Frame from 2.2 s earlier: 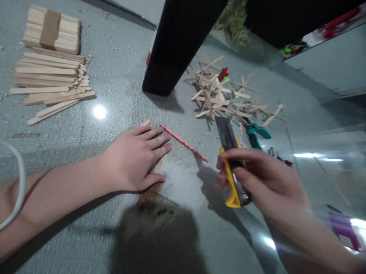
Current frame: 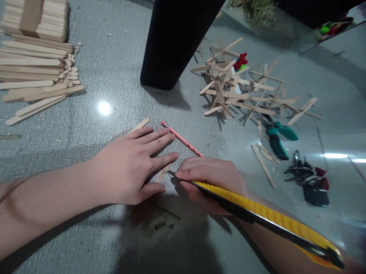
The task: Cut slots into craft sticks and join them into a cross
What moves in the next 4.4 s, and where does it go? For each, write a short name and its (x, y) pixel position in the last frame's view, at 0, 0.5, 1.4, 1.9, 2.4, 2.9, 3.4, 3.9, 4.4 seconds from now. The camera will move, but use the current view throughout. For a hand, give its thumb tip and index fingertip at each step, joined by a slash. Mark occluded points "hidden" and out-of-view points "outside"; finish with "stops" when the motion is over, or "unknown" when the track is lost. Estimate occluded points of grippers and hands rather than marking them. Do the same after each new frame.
yellow and black utility knife: (254, 215) (250, 219) (245, 226) (250, 217) (249, 222) (253, 221) (249, 222) (244, 229) (249, 221)
right hand: (183, 179)/(175, 187) (181, 181)/(170, 188) (181, 186)/(173, 192) (181, 179)/(172, 189) (181, 182)/(172, 190) (183, 181)/(175, 187) (179, 183)/(173, 194) (180, 186)/(167, 193) (178, 183)/(171, 191)

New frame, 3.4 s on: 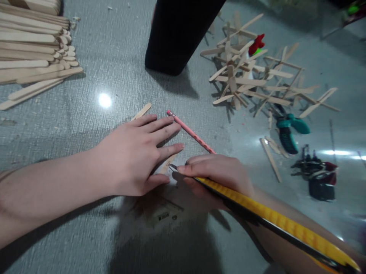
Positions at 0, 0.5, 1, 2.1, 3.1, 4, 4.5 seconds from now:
yellow and black utility knife: (262, 215) (256, 221) (260, 213) (254, 223) (252, 222) (274, 219) (265, 215)
wooden craft stick: (165, 167) (165, 166) (165, 166) (164, 166) (164, 166) (168, 158) (170, 154)
left hand: (169, 178)/(179, 147) (168, 177)/(179, 147) (170, 178)/(179, 147) (167, 175)/(179, 147) (168, 176)/(179, 147) (168, 164)/(166, 164) (163, 160)/(154, 174)
right hand: (183, 174)/(177, 185) (184, 178)/(172, 183) (182, 174)/(175, 182) (182, 180)/(178, 189) (182, 178)/(175, 187) (201, 184)/(194, 191) (208, 184)/(196, 182)

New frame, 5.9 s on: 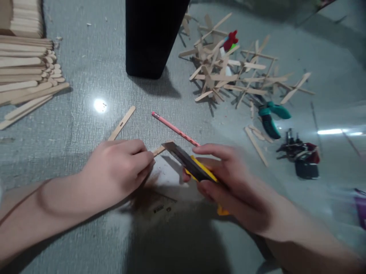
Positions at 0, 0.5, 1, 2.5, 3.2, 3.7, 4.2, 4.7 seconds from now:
yellow and black utility knife: hidden (183, 177) (183, 178) (185, 176) (174, 173) stops
left hand: (148, 157)/(148, 162) (149, 156)/(145, 159) (148, 156)/(144, 160) (142, 156)/(143, 166) (144, 154)/(142, 164) (146, 154)/(137, 167) (147, 157)/(139, 171) (147, 153)/(135, 166)

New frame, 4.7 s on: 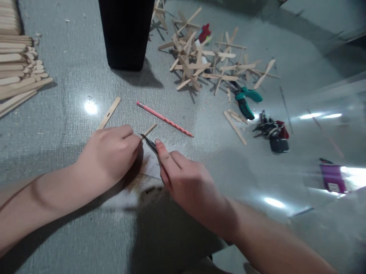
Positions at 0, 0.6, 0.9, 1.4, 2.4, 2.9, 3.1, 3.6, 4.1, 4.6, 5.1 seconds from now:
yellow and black utility knife: (160, 156) (159, 157) (159, 156) (157, 154) (158, 151) (181, 138) (193, 131) (192, 134) (187, 137) (173, 164) (169, 167)
wooden craft stick: (142, 138) (142, 137) (142, 138) (144, 137) (143, 133) (154, 139) (160, 146) (160, 150) (146, 147) stops
left hand: (135, 139)/(126, 154) (132, 140)/(127, 153) (131, 140)/(127, 153) (132, 140)/(126, 152) (133, 138)/(125, 147) (144, 142)/(142, 145) (150, 149)/(149, 153) (152, 150)/(152, 155) (140, 147)/(132, 156) (136, 150)/(131, 155) (137, 152)/(130, 160)

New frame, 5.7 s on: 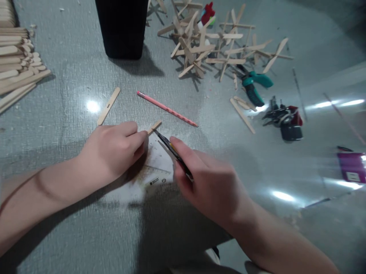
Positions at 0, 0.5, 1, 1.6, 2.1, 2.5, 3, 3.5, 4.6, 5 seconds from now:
yellow and black utility knife: (176, 156) (173, 160) (174, 161) (172, 160) (172, 160) (169, 159) (171, 152) (169, 153) (168, 148) (165, 150)
right hand: (180, 163)/(167, 140) (178, 166)/(165, 144) (177, 167)/(165, 144) (177, 165)/(167, 144) (176, 166)/(166, 145) (178, 166)/(166, 145) (183, 159)/(164, 139) (179, 158)/(162, 138) (173, 156)/(158, 138) (171, 155)/(157, 136)

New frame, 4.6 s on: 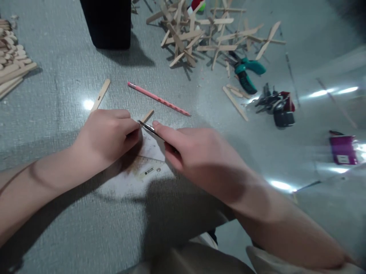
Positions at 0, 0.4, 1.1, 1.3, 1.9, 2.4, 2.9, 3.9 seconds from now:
yellow and black utility knife: (162, 139) (159, 141) (173, 125) (176, 123) (187, 113) (184, 116) (183, 116) (231, 97)
wooden craft stick: (140, 124) (140, 125) (138, 123) (145, 124) (156, 136) (153, 136) (152, 138) (189, 118)
left hand: (136, 128)/(128, 140) (134, 127)/(128, 137) (139, 125)/(133, 130) (141, 128)/(141, 126) (149, 141)/(152, 141) (149, 138)/(148, 142) (144, 126)/(143, 130) (141, 126)/(140, 136)
right hand: (167, 146)/(151, 129) (165, 145)/(150, 128) (173, 136)/(162, 114) unknown

